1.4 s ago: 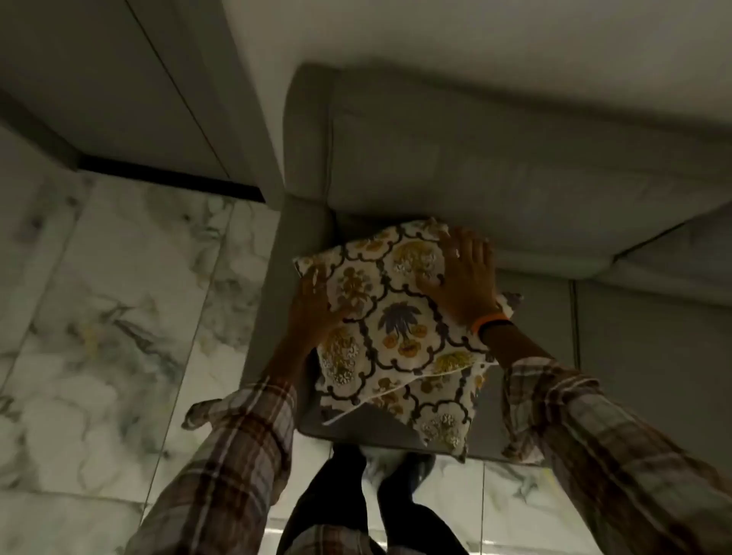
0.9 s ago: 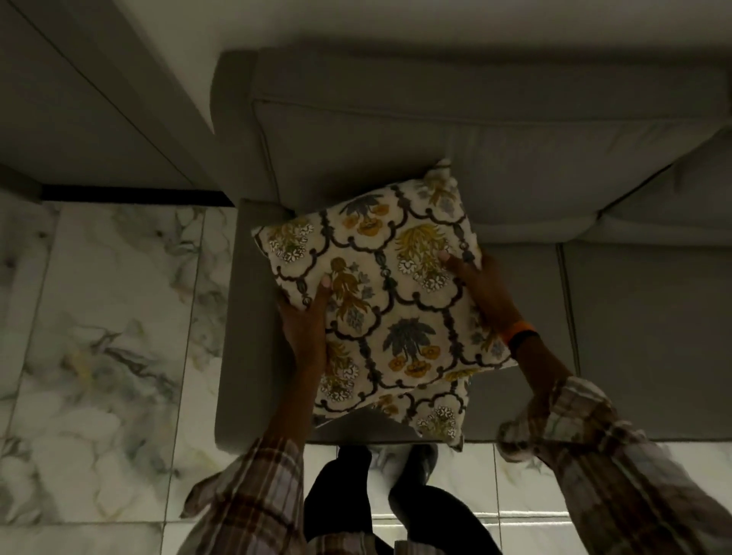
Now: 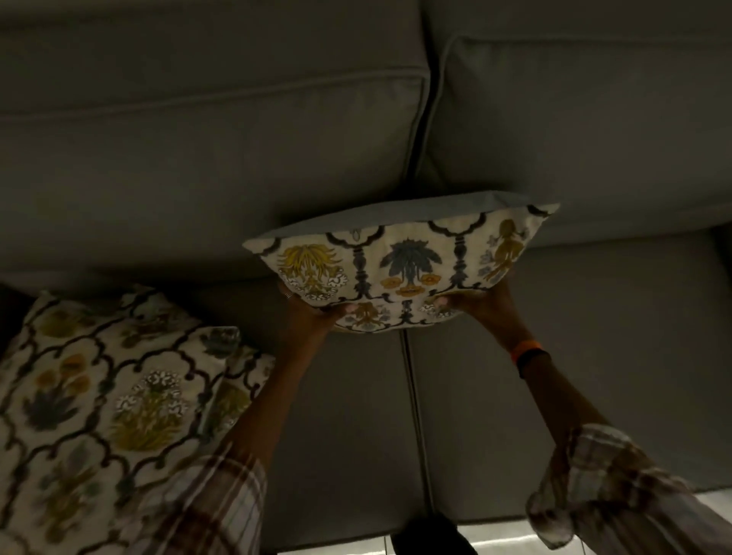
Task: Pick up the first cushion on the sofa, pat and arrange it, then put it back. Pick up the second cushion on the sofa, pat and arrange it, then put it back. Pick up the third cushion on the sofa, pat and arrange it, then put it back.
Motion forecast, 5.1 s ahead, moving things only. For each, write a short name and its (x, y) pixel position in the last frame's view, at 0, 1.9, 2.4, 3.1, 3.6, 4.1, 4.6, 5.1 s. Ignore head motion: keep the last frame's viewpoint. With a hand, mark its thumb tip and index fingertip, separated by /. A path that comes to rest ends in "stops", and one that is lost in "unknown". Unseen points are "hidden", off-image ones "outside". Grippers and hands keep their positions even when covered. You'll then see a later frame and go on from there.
floral patterned cushion: (103, 418) (357, 425) outside outside (689, 265) stops
floral patterned cushion: (234, 378) (234, 378) (234, 378) (234, 378) (234, 378) (141, 416) (88, 328) (107, 300)
left hand: (355, 299)/(313, 275) (324, 455)/(267, 372) (703, 349)/(634, 294) (702, 292)/(640, 242) (380, 408)/(367, 369) (110, 400)/(70, 367) (5, 396)/outside (29, 362)/(13, 322)
right hand: (441, 310)/(467, 256) (419, 443)/(471, 374) outside outside (407, 394)/(438, 366) (179, 429)/(218, 400) (97, 389)/(162, 327) (102, 351)/(156, 295)

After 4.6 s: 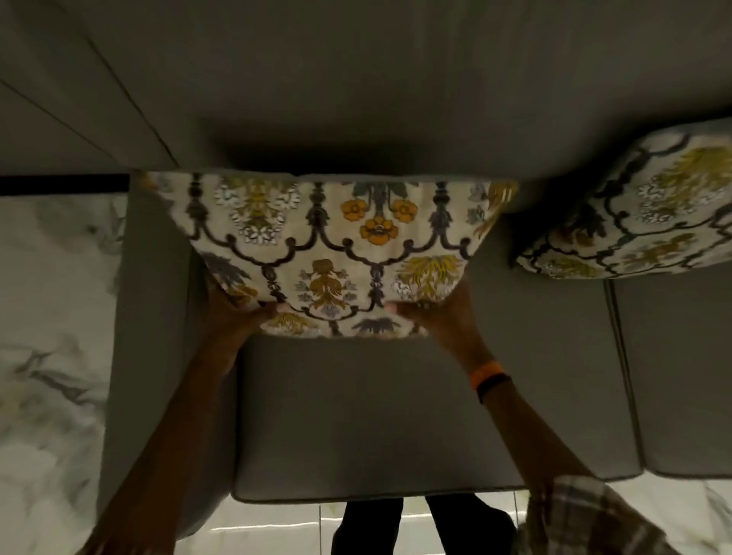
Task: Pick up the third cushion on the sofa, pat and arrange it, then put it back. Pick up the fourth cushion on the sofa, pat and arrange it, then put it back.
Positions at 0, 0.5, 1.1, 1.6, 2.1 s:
floral patterned cushion: (332, 252) (315, 230) (294, 243) stops
left hand: (292, 310)/(244, 265) (293, 280)/(250, 242) (435, 351)/(399, 305) unknown
right hand: (386, 309)/(427, 253) (372, 273)/(412, 220) (471, 325)/(516, 280) unknown

